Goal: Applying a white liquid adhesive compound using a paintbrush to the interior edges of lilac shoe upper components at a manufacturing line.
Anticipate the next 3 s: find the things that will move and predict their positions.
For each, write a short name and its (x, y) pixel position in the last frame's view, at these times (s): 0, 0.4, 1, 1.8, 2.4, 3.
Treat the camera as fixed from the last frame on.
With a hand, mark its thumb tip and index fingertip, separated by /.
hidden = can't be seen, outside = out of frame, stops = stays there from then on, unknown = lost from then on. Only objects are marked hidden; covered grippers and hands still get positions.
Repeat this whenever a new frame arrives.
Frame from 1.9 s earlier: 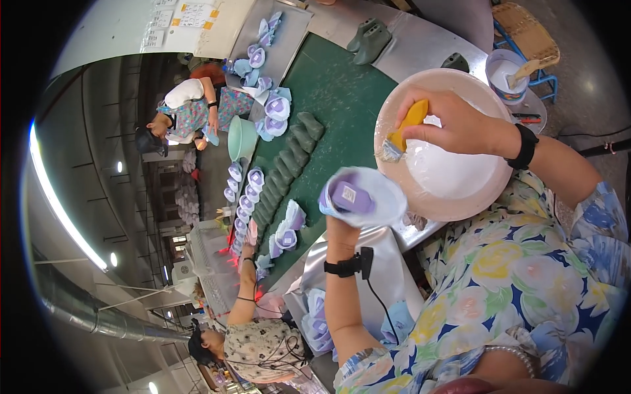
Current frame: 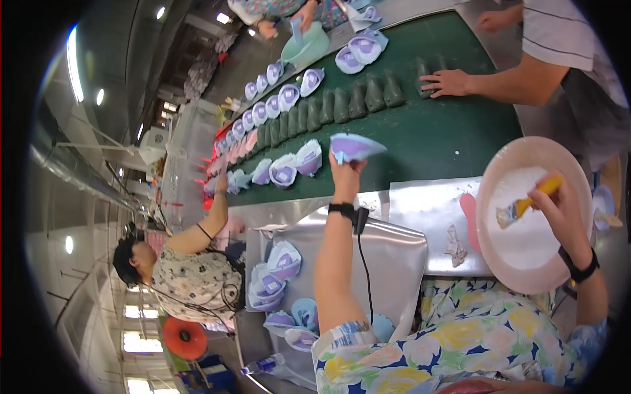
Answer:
yellow-handled paintbrush: (527, 202) (550, 200) (533, 195) (530, 216) (581, 171) (554, 189)
lilac and blue shoe upper: (355, 148) (322, 156) stops
lilac and blue shoe upper: (284, 260) (284, 260) (402, 273) (379, 239) (499, 187) (475, 161)
left hand: (350, 152)/(342, 143) (276, 225)/(267, 229) (385, 286)/(386, 273) (372, 237)/(373, 220) (486, 167)/(478, 145) (458, 181)/(442, 151)
right hand: (536, 193)/(539, 189) (564, 194)/(563, 190) (535, 193)/(539, 189) (530, 221)/(531, 212) (577, 179)/(580, 168) (558, 182)/(553, 187)

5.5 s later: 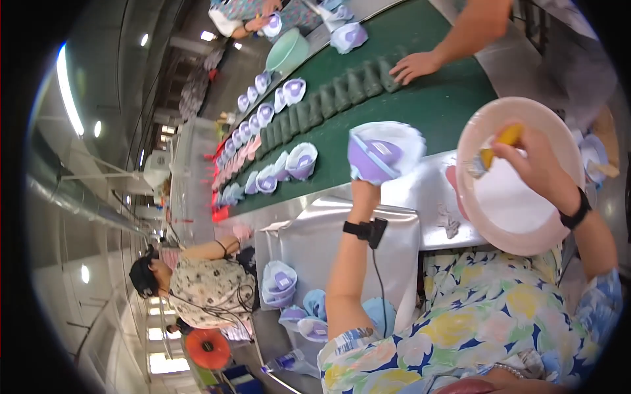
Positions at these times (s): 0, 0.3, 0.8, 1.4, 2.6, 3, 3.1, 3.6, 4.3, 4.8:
yellow-handled paintbrush: (495, 150) (520, 166) (548, 186) (546, 185) (543, 164) (515, 166) (500, 162) (530, 148) (529, 143) (544, 146)
lilac and blue shoe upper: (385, 153) (309, 148) (323, 158) stops
lilac and blue shoe upper: hidden hidden hidden hidden (348, 203) (312, 223) (328, 200) (424, 179) (449, 140) (439, 177)
crumpled grey rag: (449, 223) (449, 223) (422, 169) (414, 140) (435, 201) stops
left hand: (371, 155)/(373, 146) (323, 161)/(318, 155) (408, 173)/(408, 171) (412, 144)/(405, 146) (337, 204)/(335, 204) (315, 238)/(311, 230) (319, 207)/(318, 197) (402, 164)/(410, 146) (430, 144)/(422, 121) (422, 152)/(442, 149)
right hand: (494, 150)/(497, 141) (532, 162)/(532, 154) (561, 180)/(561, 170) (562, 176)/(561, 169) (553, 150)/(547, 141) (518, 158)/(520, 158) (499, 159)/(504, 156) (531, 156)/(530, 147) (532, 131)/(529, 137) (545, 156)/(546, 142)

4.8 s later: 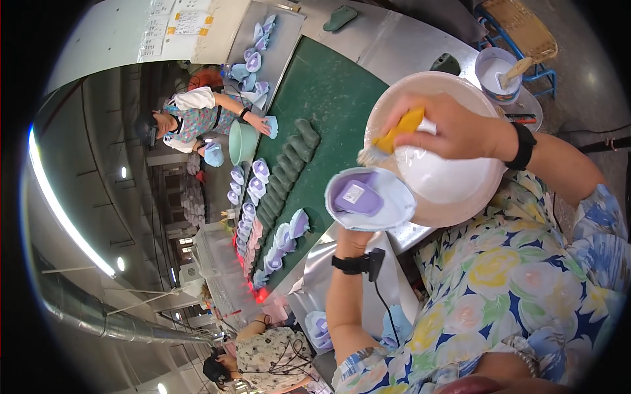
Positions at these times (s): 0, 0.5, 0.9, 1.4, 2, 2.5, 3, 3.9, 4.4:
yellow-handled paintbrush: (392, 136) (393, 150) (391, 172) (389, 148) (469, 121) (400, 179) (421, 169) (442, 156) (444, 140)
lilac and blue shoe upper: (369, 199) (388, 211) (368, 206) (337, 199) (287, 244) stops
lilac and blue shoe upper: hidden hidden hidden hidden hidden hidden (394, 345) (330, 281) (365, 267)
left hand: (340, 191)/(360, 174) (349, 194)/(371, 173) (339, 204)/(350, 180) (333, 199)/(334, 187) (295, 261)/(283, 269) (360, 296)/(357, 300) (380, 348)/(384, 349) (330, 289)/(319, 286) (367, 274)/(357, 264)
right hand: (399, 144)/(395, 129) (394, 161)/(389, 147) (403, 184)/(395, 176) (390, 142)/(390, 127) (463, 102)/(462, 99) (393, 168)/(399, 160) (413, 151)/(417, 142) (436, 140)/(435, 132) (439, 125)/(438, 118)

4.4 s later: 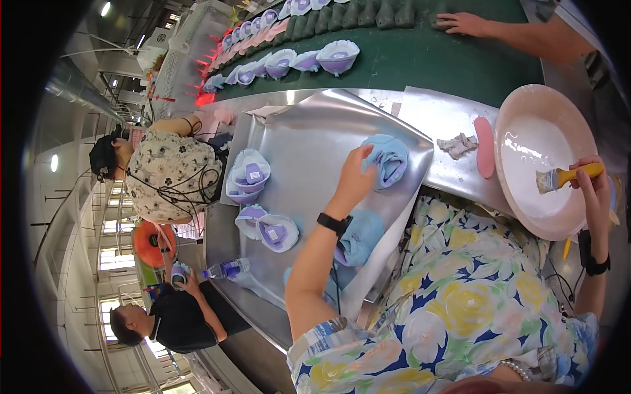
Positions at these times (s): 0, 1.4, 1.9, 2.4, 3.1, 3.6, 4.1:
yellow-handled paintbrush: (569, 176) (573, 177) (556, 163) (532, 145) (548, 156) (553, 162) (556, 169)
lilac and blue shoe upper: (385, 161) (267, 141) (283, 137) stops
lilac and blue shoe upper: (278, 231) (278, 231) (278, 231) (278, 231) (278, 231) (278, 231) (288, 142)
blue shoe on a last: hidden hidden (208, 351) (213, 315) (299, 215) (299, 215) (352, 140)
blue shoe on a last: hidden hidden hidden hidden (294, 264) (279, 237) (333, 159)
left hand: (371, 168)/(372, 149) (275, 148)/(269, 147) (220, 243)/(193, 257) (208, 334)/(213, 320) (286, 247)/(279, 253) (297, 240)/(275, 232) (348, 162)/(315, 147)

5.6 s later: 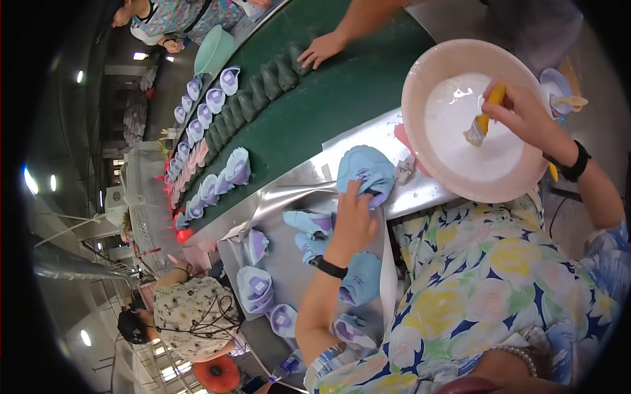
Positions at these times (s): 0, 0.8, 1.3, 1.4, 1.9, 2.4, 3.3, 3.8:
yellow-handled paintbrush: (485, 115) (504, 61) (502, 74) (503, 79) (515, 71) (492, 74) (468, 76) (489, 102)
lilac and blue shoe upper: (366, 175) (386, 128) (400, 87) (402, 83) (394, 115) (420, 138) (345, 111) (240, 154)
left hand: (362, 212)/(363, 193) (366, 107)/(360, 92) (388, 97)/(363, 69) (387, 97)/(362, 70) (375, 97)/(382, 88) (389, 103)/(409, 97) (318, 118)/(316, 109) (234, 180)/(229, 178)
right hand: (483, 109)/(485, 103) (508, 71)/(506, 60) (503, 59)/(504, 66) (504, 63)/(500, 73) (517, 74)/(515, 65) (491, 87)/(490, 73) (473, 69)/(476, 61) (499, 85)/(495, 83)

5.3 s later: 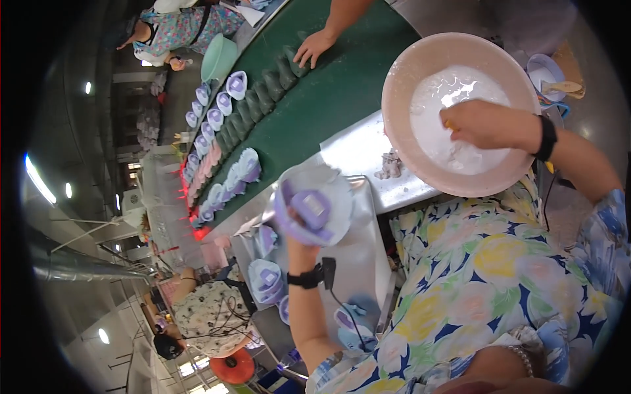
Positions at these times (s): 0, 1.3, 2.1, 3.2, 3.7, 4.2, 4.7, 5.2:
yellow-handled paintbrush: (452, 133) (447, 85) (438, 71) (458, 101) (475, 104) (475, 115) (480, 99) (434, 140)
lilac and blue shoe upper: (265, 239) (265, 239) (265, 239) (265, 239) (265, 239) (288, 247) (313, 279) (266, 245)
lilac and blue shoe upper: (313, 204) (364, 98) (389, 139) (264, 151) (252, 193) stops
left hand: (292, 209)/(291, 196) (350, 106)/(332, 85) (363, 118)/(382, 108) (266, 142)/(264, 137) (252, 252)/(247, 257) (302, 259)/(308, 254) (310, 276)/(302, 267) (266, 259)/(255, 250)
right hand: (455, 138)/(452, 128) (448, 76)/(454, 83) (438, 85)/(438, 71) (490, 92)/(484, 81) (483, 87)/(477, 81) (484, 96)/(478, 89) (483, 81)/(481, 76) (431, 145)/(432, 135)

